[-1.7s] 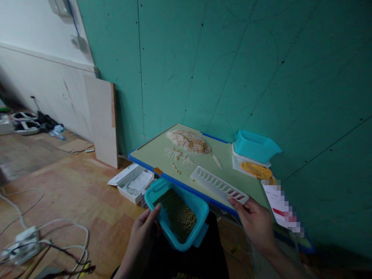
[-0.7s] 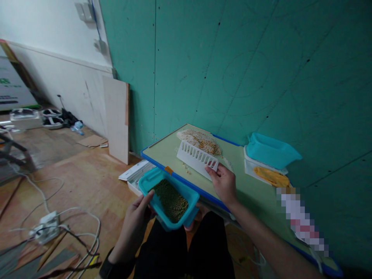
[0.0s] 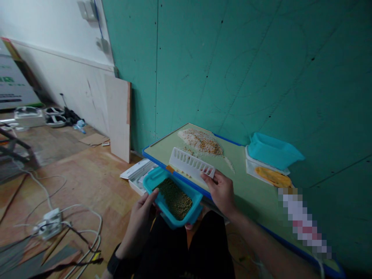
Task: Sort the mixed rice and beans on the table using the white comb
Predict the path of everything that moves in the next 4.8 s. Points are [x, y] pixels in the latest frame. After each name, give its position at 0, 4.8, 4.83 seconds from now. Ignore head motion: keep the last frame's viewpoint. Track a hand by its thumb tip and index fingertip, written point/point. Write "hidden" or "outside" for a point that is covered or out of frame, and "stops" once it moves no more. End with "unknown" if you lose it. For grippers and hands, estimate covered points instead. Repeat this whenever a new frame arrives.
white slotted plastic comb: [191, 165] [226, 159] [226, 159]
turquoise plastic container with beans: [173, 198] [181, 209] [181, 209]
left hand: [160, 190]/[159, 202] [171, 204]/[165, 217] [171, 203]/[165, 217]
right hand: [202, 174]/[200, 172] [231, 169]/[230, 174] [231, 169]/[230, 174]

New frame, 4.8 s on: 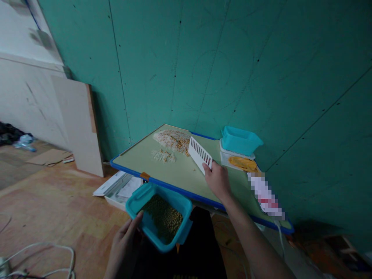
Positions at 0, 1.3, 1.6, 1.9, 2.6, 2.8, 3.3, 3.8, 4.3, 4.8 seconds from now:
white slotted plastic comb: [201, 155] [212, 166] [204, 170] [186, 165] [175, 153] [173, 151] [171, 153] [164, 160] [171, 154] [180, 149]
turquoise plastic container with beans: [159, 215] [158, 215] [152, 212] [147, 211] [145, 210] [145, 209] [144, 210] [144, 210] [146, 210] [152, 211]
left hand: [147, 213]/[142, 229] [143, 213]/[142, 223] [135, 210]/[137, 220] [133, 209]/[135, 213] [127, 210]/[127, 223] [125, 209]/[125, 225] [126, 209]/[129, 219] [125, 210]/[126, 226] [126, 210]/[129, 222] [133, 210]/[137, 216]
right hand: [205, 164]/[206, 168] [216, 175]/[217, 182] [211, 179]/[212, 186] [196, 175]/[194, 178] [184, 160]/[183, 162] [181, 157]/[182, 160] [178, 159]/[180, 160] [174, 164]/[172, 163] [183, 160]/[181, 158] [186, 152]/[189, 154]

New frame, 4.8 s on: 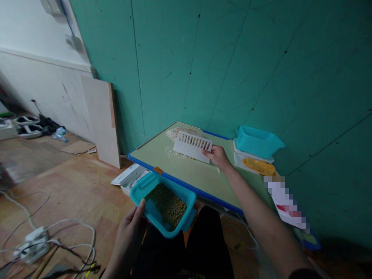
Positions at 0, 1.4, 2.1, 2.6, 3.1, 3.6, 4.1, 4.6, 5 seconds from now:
white slotted plastic comb: [192, 146] [190, 149] [188, 152] [185, 154] [195, 154] [210, 168] [206, 162] [203, 159] [204, 159]
turquoise plastic container with beans: [164, 204] [167, 205] [170, 207] [170, 207] [171, 208] [174, 208] [172, 203] [166, 201] [166, 201]
left hand: [147, 201]/[151, 207] [151, 202]/[152, 213] [153, 201]/[155, 213] [152, 202]/[155, 213] [154, 203]/[157, 212] [156, 202]/[159, 213] [154, 197]/[156, 207] [149, 195]/[151, 205] [148, 195]/[152, 203]
right hand: [199, 150]/[201, 152] [198, 154]/[199, 153] [196, 157]/[196, 156] [195, 159]/[194, 157] [204, 160]/[204, 159] [220, 175]/[218, 174] [215, 170]/[213, 170] [211, 166]/[210, 165] [212, 165]/[210, 164]

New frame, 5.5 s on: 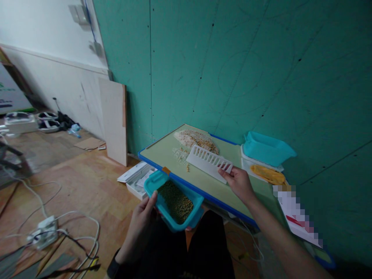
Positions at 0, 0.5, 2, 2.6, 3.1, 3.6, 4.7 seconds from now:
white slotted plastic comb: [209, 163] [201, 175] [189, 172] [175, 172] [161, 150] [169, 155] [205, 176]
turquoise plastic container with beans: [174, 201] [171, 200] [164, 196] [167, 199] [168, 209] [170, 212] [173, 206]
left hand: [158, 192]/[160, 203] [156, 192]/[156, 205] [148, 189]/[150, 201] [152, 192]/[152, 206] [156, 198]/[155, 211] [158, 200]/[158, 212] [159, 199]/[160, 209]
right hand: [219, 170]/[216, 168] [212, 183]/[210, 182] [199, 178]/[196, 178] [191, 182]/[183, 177] [159, 160]/[160, 153] [167, 167]/[168, 159] [223, 194]/[212, 181]

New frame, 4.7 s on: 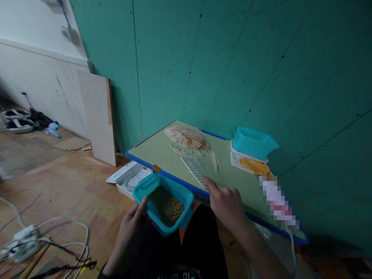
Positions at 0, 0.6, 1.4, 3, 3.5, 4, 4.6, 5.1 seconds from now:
white slotted plastic comb: [196, 171] [209, 157] [193, 151] [189, 164] [198, 153] [201, 151] [214, 154] [218, 177]
right hand: [213, 188]/[202, 176] [215, 172]/[214, 175] [198, 160]/[199, 165] [188, 173]/[185, 178] [194, 171]/[193, 166] [200, 167]/[197, 165] [219, 165]/[218, 168] [233, 186]/[224, 180]

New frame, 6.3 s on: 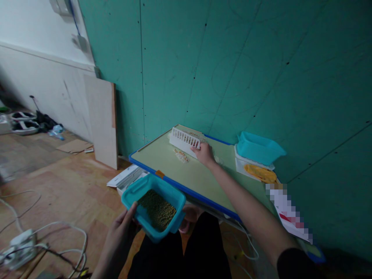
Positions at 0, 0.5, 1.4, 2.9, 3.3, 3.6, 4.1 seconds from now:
white slotted plastic comb: [185, 142] [183, 142] [182, 145] [183, 153] [179, 151] [178, 153] [182, 151]
turquoise plastic container with beans: [154, 207] [155, 207] [153, 206] [147, 204] [147, 204] [150, 205] [154, 206]
left hand: [140, 204]/[137, 217] [139, 204]/[136, 219] [136, 204]/[138, 215] [129, 202]/[131, 215] [130, 203]/[131, 216] [132, 203]/[133, 215] [134, 204]/[136, 216]
right hand: [192, 148]/[193, 149] [190, 148]/[191, 149] [191, 151]/[190, 151] [189, 156]/[191, 153] [185, 153]/[188, 151] [185, 156]/[187, 153] [190, 157]/[190, 159]

